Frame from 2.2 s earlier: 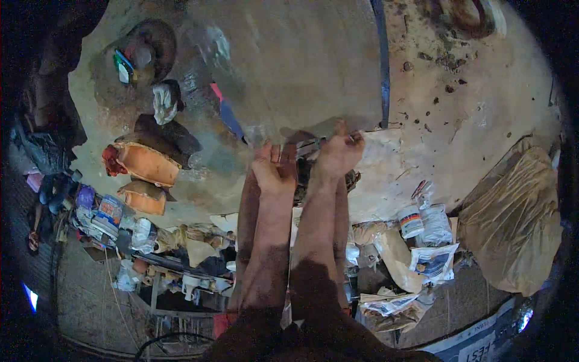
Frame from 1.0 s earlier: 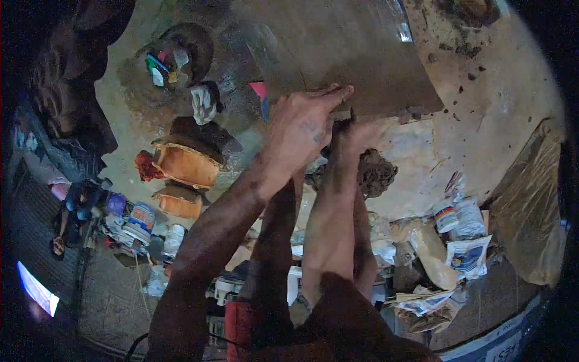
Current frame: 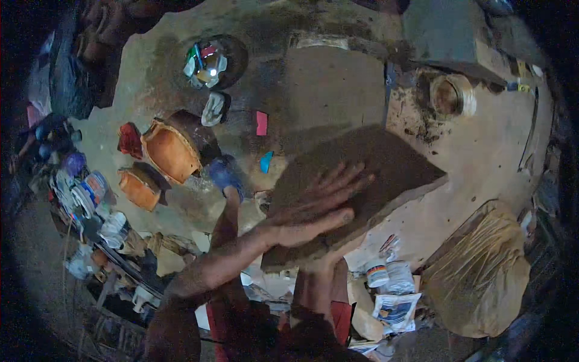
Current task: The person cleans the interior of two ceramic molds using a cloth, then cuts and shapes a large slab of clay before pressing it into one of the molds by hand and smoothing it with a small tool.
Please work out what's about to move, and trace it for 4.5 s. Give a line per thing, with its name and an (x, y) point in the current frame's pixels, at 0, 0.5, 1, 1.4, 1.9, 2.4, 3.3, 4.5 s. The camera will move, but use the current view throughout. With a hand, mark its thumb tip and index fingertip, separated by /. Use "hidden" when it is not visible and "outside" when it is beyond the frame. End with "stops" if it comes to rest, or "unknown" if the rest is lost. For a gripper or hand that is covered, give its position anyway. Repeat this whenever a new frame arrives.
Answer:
grey clay slab: (348, 186) (222, 199) (153, 166) (172, 159) (175, 150) (166, 152) (173, 153) (166, 155)
left hand: (355, 225)/(368, 182) (216, 233)/(226, 194) (161, 178)/(163, 160) (164, 183)/(171, 176) (161, 171)/(166, 165) (163, 165)/(164, 159) (156, 159)/(149, 157) (261, 210)/(259, 194)
right hand: (364, 216)/(351, 198) (244, 198)/(248, 180) (153, 164)/(163, 152) (158, 168)/(166, 150) (198, 130)/(206, 121) (177, 151)/(183, 145) (184, 130)/(187, 108) (211, 56)/(217, 51)

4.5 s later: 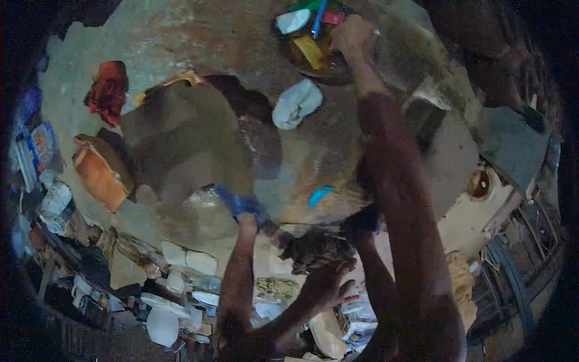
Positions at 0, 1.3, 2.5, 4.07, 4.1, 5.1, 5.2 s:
pink-red plastic scraper: hidden (444, 102) (391, 221) (463, 164) (471, 155) (378, 211) (360, 204)
left hand: (355, 280)/(354, 259) (359, 214)/(365, 210) (362, 218)/(384, 214) (401, 225)/(412, 226) (404, 226)/(416, 229) (343, 241)/(348, 234) (328, 246)/(335, 239)
right hand: (339, 32)/(348, 33) (445, 123)/(449, 114) (394, 233)/(395, 222) (452, 201)/(456, 193) (463, 189)/(467, 181) (381, 229)/(385, 224) (362, 225)/(370, 219)

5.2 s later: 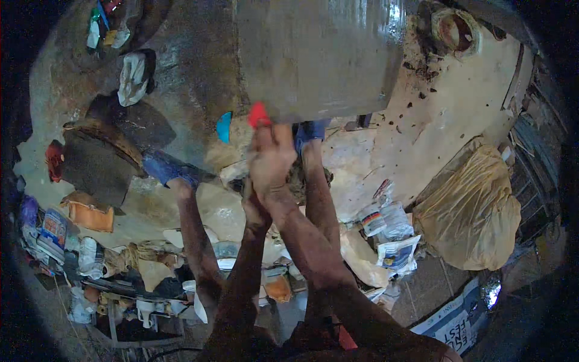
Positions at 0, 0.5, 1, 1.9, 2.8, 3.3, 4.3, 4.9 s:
pink-red plastic scraper: (259, 115) (231, 134) stops
long dark clay cutting bow: hidden (381, 61) (401, 76) (478, 62) outside outside outside outside
left hand: (245, 179)/(263, 166) (248, 199)/(243, 186) (394, 109)/(383, 99) (436, 207)/(431, 196) outside (150, 18)/outside (182, 8)/outside (186, 10)/outside
right hand: (256, 140)/(264, 127) (367, 103)/(375, 101) (410, 137)/(402, 130) (474, 172)/(464, 159) (417, 8)/outside outside (413, 13)/outside (407, 16)/outside

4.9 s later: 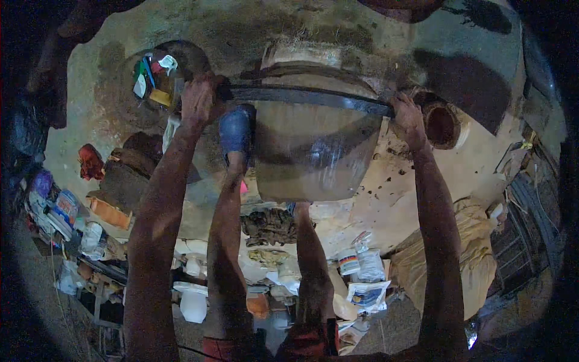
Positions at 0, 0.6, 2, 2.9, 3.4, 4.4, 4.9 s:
grey clay slab: (317, 145) (317, 145) (317, 145) (311, 155) (322, 165) (326, 167) (273, 287)
long dark clay cutting bow: (306, 96) (305, 147) (374, 155) (360, 154) (360, 154) hidden hidden
left hand: (220, 103)/(219, 78) (229, 149)/(228, 132) (289, 222)/(287, 206) (263, 199)/(264, 197) (277, 216)/(262, 194) (340, 206)/(347, 176) (296, 317)/(311, 276)
right hand: (392, 120)/(391, 100) (377, 168)/(379, 153) (351, 215)/(357, 209) (321, 193)/(326, 191) (315, 202)/(326, 202) (300, 253)/(293, 235) (277, 293)/(273, 273)

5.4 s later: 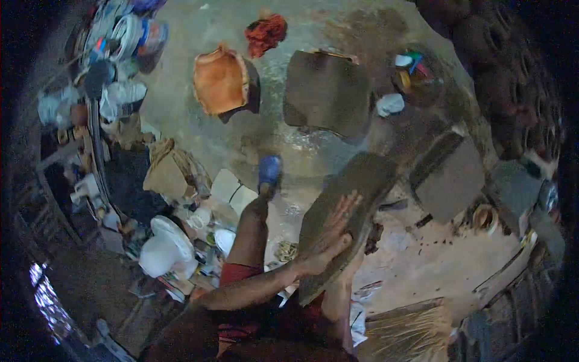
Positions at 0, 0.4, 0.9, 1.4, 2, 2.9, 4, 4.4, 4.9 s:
grey clay slab: (344, 222) (280, 97) (230, 88) (235, 83) (234, 79) (233, 77) (238, 76) (240, 77) (262, 99)
smaller orange ceramic mold: (221, 81) (221, 81) (221, 81) (221, 81) (221, 81) (221, 81) (221, 81) (217, 46) (244, 61)
left hand: (356, 243)/(361, 199) (229, 96)/(245, 81) (196, 86)/(211, 78) (196, 92)/(202, 90) (203, 86)/(198, 79) (199, 82)/(191, 72) (202, 72)/(196, 61) (205, 89)/(210, 80) unknown
right hand: (366, 230)/(357, 213) (267, 87)/(272, 89) (194, 75)/(207, 71) (255, 58)/(271, 48) (233, 65)/(237, 58) (242, 70)/(236, 52) (236, 58)/(232, 42) (283, 84)/(288, 81) (289, 114)/(294, 104)

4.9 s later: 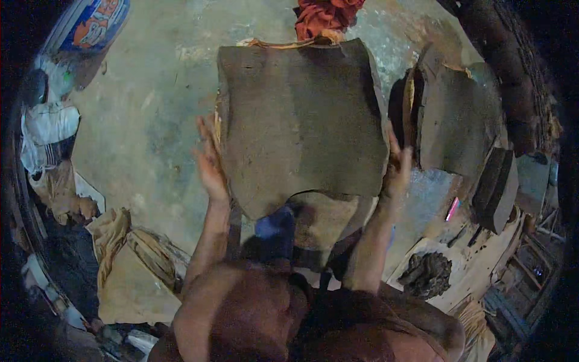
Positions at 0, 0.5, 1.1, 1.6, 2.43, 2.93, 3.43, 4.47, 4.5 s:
grey clay slab: (300, 122) (300, 118) (309, 119) (311, 112) (307, 110) (304, 110) (312, 111) (312, 117) (313, 115)
right hand: (399, 147)/(388, 130) (370, 148)/(392, 115) (250, 126)/(274, 77) (247, 95)/(278, 49) (263, 52)/(272, 17) (256, 18)/outside outside (256, 111)/(274, 70) (255, 115)/(273, 73)

